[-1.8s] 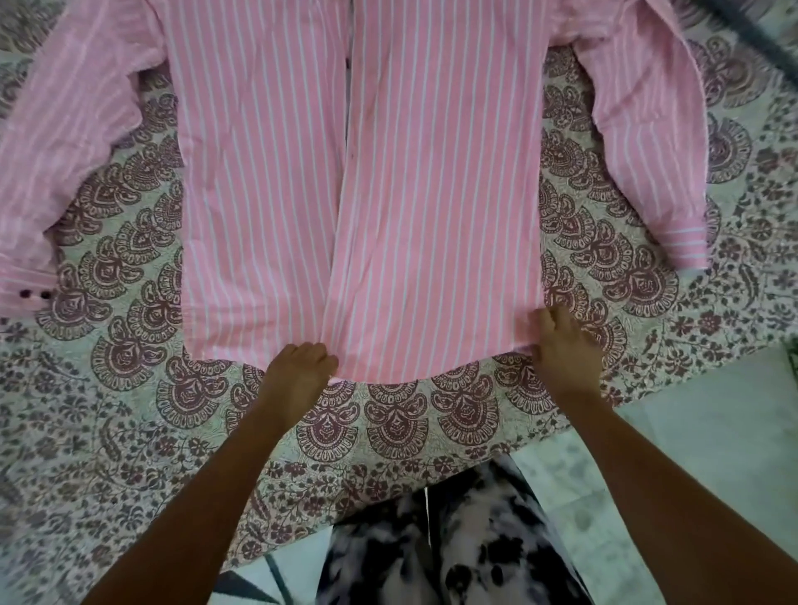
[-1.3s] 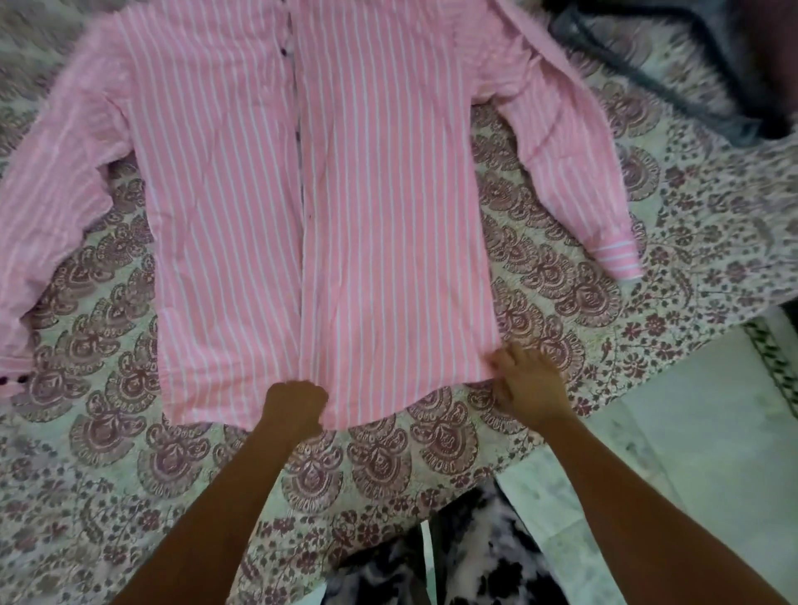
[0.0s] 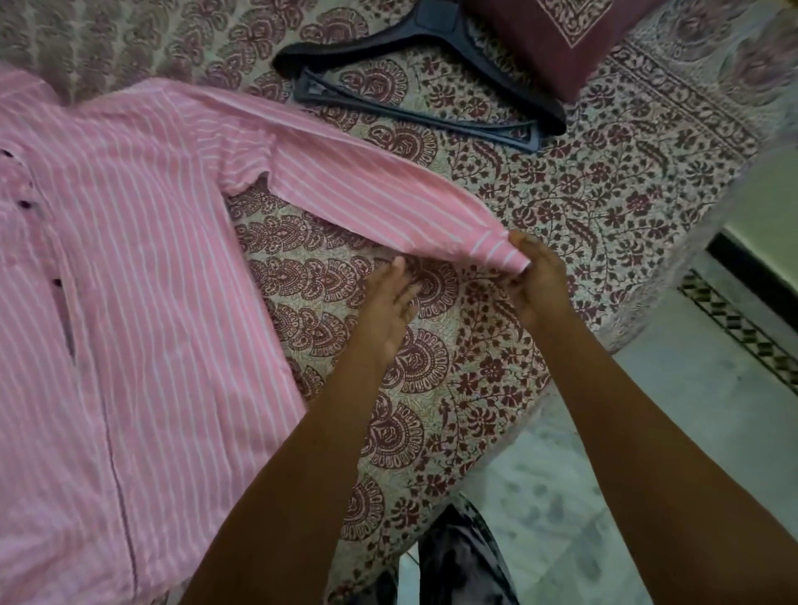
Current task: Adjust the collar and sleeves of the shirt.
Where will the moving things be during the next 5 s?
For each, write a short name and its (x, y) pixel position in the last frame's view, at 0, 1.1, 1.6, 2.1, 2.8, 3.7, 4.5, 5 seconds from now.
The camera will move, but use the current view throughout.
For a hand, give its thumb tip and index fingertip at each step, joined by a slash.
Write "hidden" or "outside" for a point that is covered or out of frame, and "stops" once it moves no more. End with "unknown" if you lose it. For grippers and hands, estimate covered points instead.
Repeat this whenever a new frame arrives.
pink striped shirt: (87, 331) (97, 333) (93, 319) (124, 292) (92, 320) (73, 375) (98, 360) (96, 326)
left hand: (404, 264)/(402, 264) (308, 268)/(314, 260) (164, 168)/(162, 139) (167, 80)/(165, 79) (103, 232)/(112, 223) (50, 376)/(58, 369) (83, 335)/(94, 333) outside
right hand: (509, 241)/(505, 239) (479, 230)/(473, 216) (261, 169)/(258, 135) (263, 74)/(262, 82) (209, 210)/(215, 185) (198, 380)/(188, 355) (159, 366)/(150, 350) (13, 101)/(19, 105)

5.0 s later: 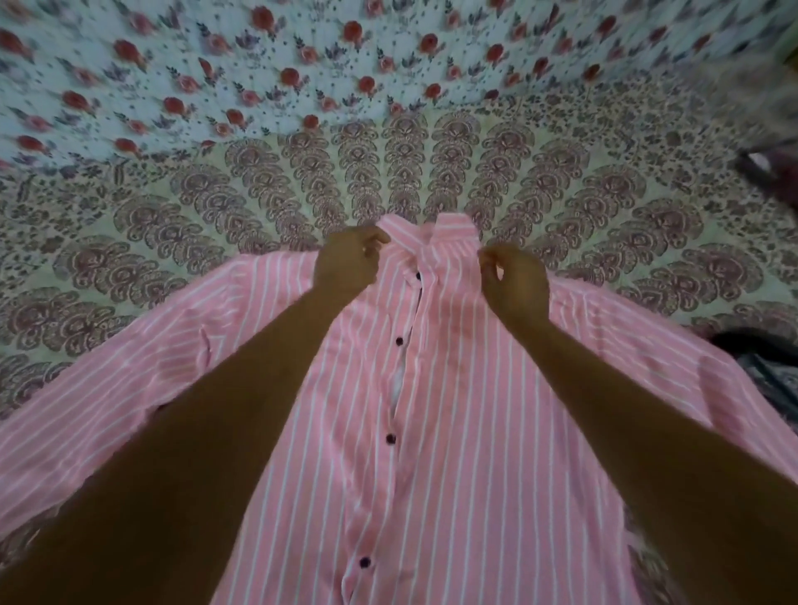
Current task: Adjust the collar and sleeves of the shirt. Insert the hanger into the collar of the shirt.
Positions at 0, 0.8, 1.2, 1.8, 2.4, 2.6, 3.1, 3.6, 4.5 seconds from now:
pink striped shirt: (405, 499) (404, 476) (388, 508) stops
black plastic hanger: (767, 359) (767, 359) (767, 359) (767, 359) (767, 359) outside outside (760, 363) (534, 339)
left hand: (369, 245)/(385, 242) (389, 223)/(399, 212) (331, 438)/(350, 421) outside (797, 482)/outside outside outside (760, 327)/(775, 305) (297, 328)/(296, 315)
right hand: (491, 257)/(481, 256) (455, 223)/(462, 206) (435, 466)/(437, 429) outside outside outside outside outside (613, 380)/(660, 419)

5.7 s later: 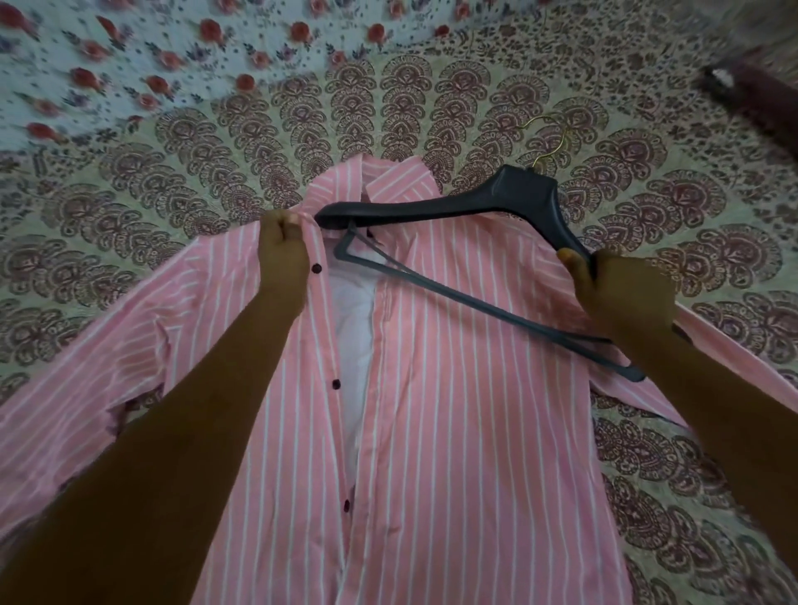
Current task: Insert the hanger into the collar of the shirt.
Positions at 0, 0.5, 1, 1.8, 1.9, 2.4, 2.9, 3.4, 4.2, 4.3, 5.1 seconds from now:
pink striped shirt: (387, 480) (364, 462) (359, 452) (363, 443) (371, 443) (370, 444) (367, 451) (398, 447) (385, 453) stops
black plastic hanger: (505, 243) (480, 236) (461, 243) (359, 233) (357, 233) (356, 206) (346, 209) (368, 227) hidden hidden (371, 227)
left hand: (289, 223)/(296, 226) (192, 170)/(201, 182) (248, 167)/(255, 175) (328, 184)/(338, 163) (360, 194)/(376, 159) (359, 188)/(369, 169) (360, 189)/(365, 164) (352, 196)/(350, 185) (356, 260)/(340, 243) (346, 260)/(343, 257) (297, 206)/(293, 203)
right hand: (566, 248)/(604, 274) (532, 243)/(568, 269) (512, 256)/(551, 279) (384, 217)/(414, 232) (391, 222)/(412, 237) (439, 235)/(437, 218) (430, 234)/(426, 225) (448, 184)/(451, 197) (383, 317)/(398, 272) (378, 323)/(394, 275) (459, 224)/(476, 204)

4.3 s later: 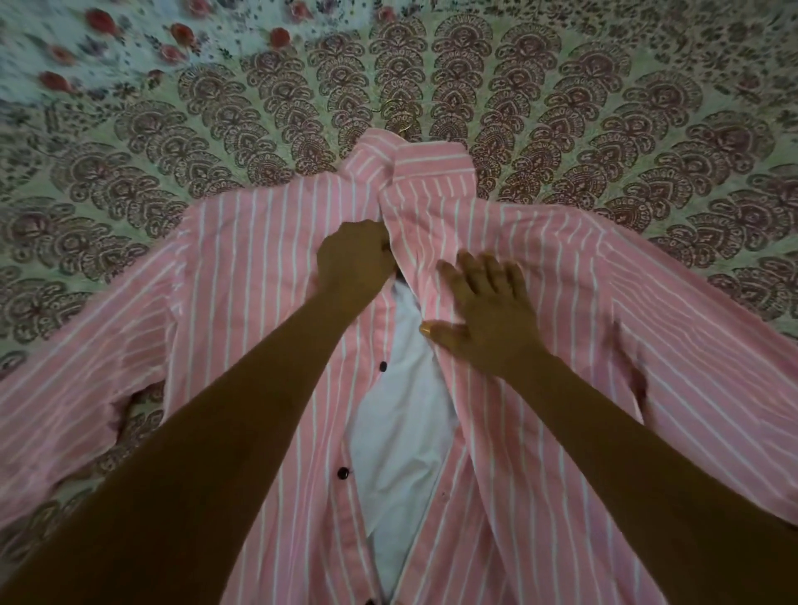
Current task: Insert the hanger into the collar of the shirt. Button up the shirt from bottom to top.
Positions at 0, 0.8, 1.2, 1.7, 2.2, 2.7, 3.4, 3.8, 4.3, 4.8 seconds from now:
pink striped shirt: (411, 468) (412, 467) (401, 474) (395, 487) (388, 496) (392, 528) (386, 589) (382, 562) outside outside
left hand: (387, 248)/(384, 244) (335, 181)/(330, 177) (387, 319)/(379, 329) (383, 405)/(378, 404) outside outside outside outside outside outside
right hand: (423, 325)/(441, 268) (524, 214)/(545, 191) (426, 387)/(435, 386) (460, 429)/(461, 402) outside outside outside outside outside outside

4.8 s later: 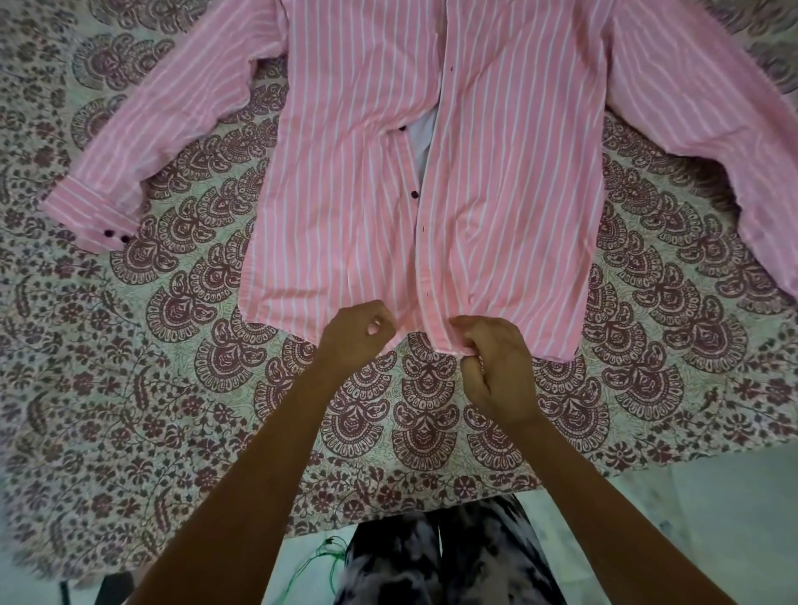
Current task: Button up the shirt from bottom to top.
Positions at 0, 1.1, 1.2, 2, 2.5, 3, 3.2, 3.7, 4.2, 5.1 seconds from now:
pink striped shirt: (436, 125) (432, 134) (432, 140) (429, 144) (425, 149) (432, 150) (435, 147) (435, 148) (433, 153) (432, 161)
left hand: (396, 323)/(392, 327) (376, 373)/(384, 365) (372, 367)/(381, 358) (366, 309)/(363, 311) (388, 306)/(388, 309) (412, 314)/(416, 315) (415, 309)/(419, 309) (408, 305)/(409, 311) stops
right hand: (468, 354)/(455, 333) (412, 382)/(409, 368) (413, 380)/(410, 368) (416, 325)/(415, 322) (421, 313)/(419, 311) (426, 314)/(427, 312) (432, 315)/(433, 315) (428, 321)/(429, 311) (424, 315)/(426, 307) (411, 311)/(414, 311)

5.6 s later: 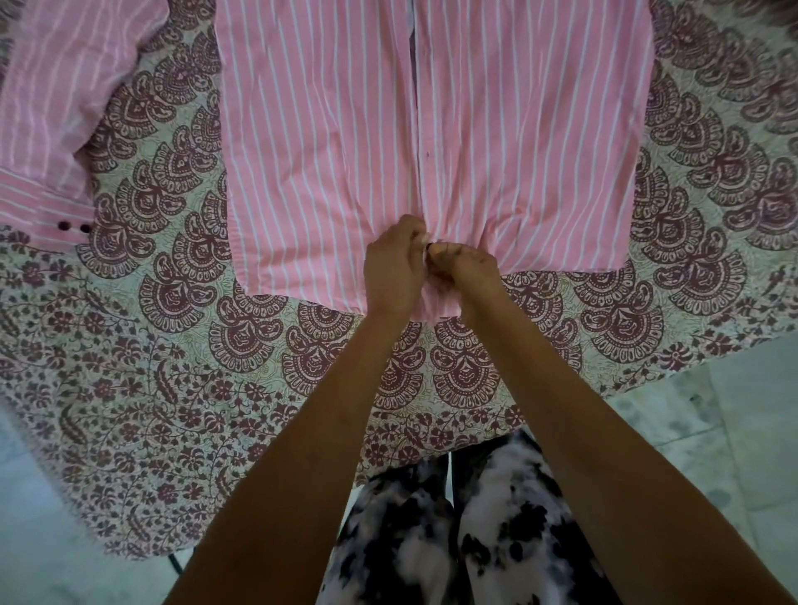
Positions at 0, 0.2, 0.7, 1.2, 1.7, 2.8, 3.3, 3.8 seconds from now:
pink striped shirt: (430, 52) (430, 42) (428, 35) (429, 49) stops
left hand: (420, 228)/(423, 237) (423, 232)/(424, 236) (396, 155)/(422, 137) (418, 153)/(427, 144) (421, 155)/(425, 158) (422, 155)/(434, 161) (427, 154)/(434, 157) (411, 154)/(417, 163)
right hand: (431, 256)/(428, 253) (434, 253)/(431, 257) (418, 182)/(445, 144) (445, 162)/(446, 158) (448, 158)/(446, 158) (451, 173)/(439, 165) (433, 157)/(433, 158) (430, 159)/(426, 165)

